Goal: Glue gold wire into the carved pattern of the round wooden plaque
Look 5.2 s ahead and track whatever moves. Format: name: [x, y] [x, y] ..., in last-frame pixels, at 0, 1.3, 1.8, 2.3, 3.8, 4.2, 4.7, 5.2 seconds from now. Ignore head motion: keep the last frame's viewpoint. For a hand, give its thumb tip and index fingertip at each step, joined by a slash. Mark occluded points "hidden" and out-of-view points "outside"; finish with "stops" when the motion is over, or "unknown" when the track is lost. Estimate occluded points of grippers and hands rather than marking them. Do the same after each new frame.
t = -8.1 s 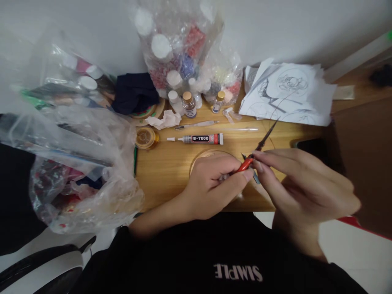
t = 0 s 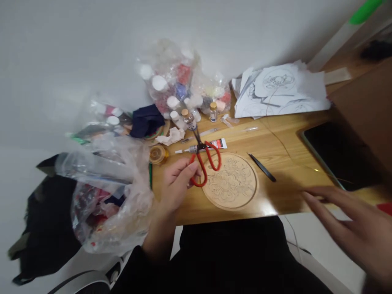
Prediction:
red-handled scissors: [203, 155] [258, 219] [259, 223] [242, 210] [275, 144] [276, 148] [276, 149] [279, 148]
round carved wooden plaque: [230, 180] [230, 180] [230, 180] [230, 180] [230, 180] [230, 180] [226, 180] [219, 183]
small crumpled white tissue: hidden hidden [199, 219] [197, 194] [186, 166] [191, 178] hidden hidden
left hand: [197, 161]/[197, 176] [217, 216]/[205, 232] [216, 213]/[217, 219] [220, 191]/[224, 184] [199, 162]/[197, 161] [199, 172]/[200, 174] [201, 179]/[199, 183] [194, 180]/[195, 182]
right hand: [293, 191]/[287, 181] [241, 249]/[239, 227] [279, 240]/[241, 249] [246, 216]/[229, 241] [270, 149]/[278, 152] [277, 154]/[274, 153] [279, 153]/[278, 150] [242, 159]/[240, 154]

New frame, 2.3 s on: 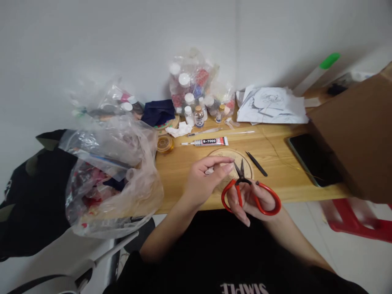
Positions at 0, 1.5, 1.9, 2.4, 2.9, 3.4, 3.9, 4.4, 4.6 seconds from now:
red-handled scissors: [246, 186] [268, 147] [268, 151] stops
round carved wooden plaque: [228, 167] [228, 167] [228, 167] [228, 171] [223, 173] stops
small crumpled white tissue: [209, 171] [196, 153] [196, 167] hidden hidden hidden hidden hidden hidden
left hand: [232, 165]/[233, 164] [208, 150]/[205, 150] [204, 163]/[204, 165] [204, 170]/[201, 175] [198, 170]/[197, 174] [195, 171]/[194, 176] [196, 170]/[194, 174] [197, 166]/[194, 164] [190, 166]/[188, 167]
right hand: [253, 183]/[237, 207] [265, 149]/[270, 152] [270, 154]/[267, 154] [272, 153]/[270, 151] [243, 153]/[241, 151] [233, 154]/[232, 158] [261, 159]/[261, 163] unknown

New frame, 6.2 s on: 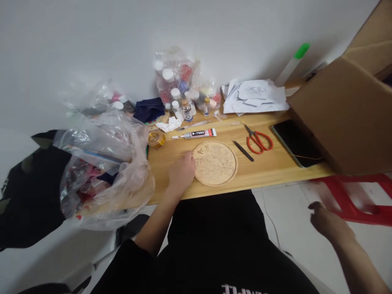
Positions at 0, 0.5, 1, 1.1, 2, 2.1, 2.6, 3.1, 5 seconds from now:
left hand: [191, 159]/[190, 156] [191, 159]/[196, 150] [195, 157]/[201, 153] [195, 158]/[201, 153] [196, 157]/[201, 152] [196, 157]/[202, 152] [187, 146]/[190, 146] [180, 121]/[201, 122] [181, 125]/[187, 130]

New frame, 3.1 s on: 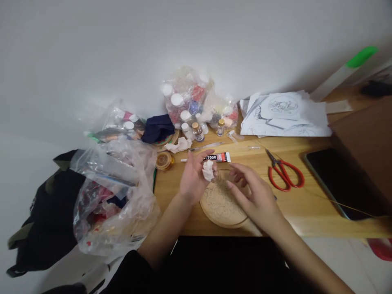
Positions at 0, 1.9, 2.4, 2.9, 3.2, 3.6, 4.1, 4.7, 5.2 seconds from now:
thin gold wire strand: [352, 208] [352, 208] [352, 208] [352, 208] [352, 208] [262, 146] [287, 142] [233, 197] [230, 194]
small crumpled white tissue: [209, 170] hidden hidden [336, 111] stops
left hand: [190, 149]/[213, 152] [190, 155]/[197, 158] [190, 156]/[199, 159] [190, 156]/[198, 159] [192, 155]/[198, 159] [197, 158]/[201, 162] [202, 163]/[204, 167] [218, 219]/[227, 218] [213, 205]/[221, 208]

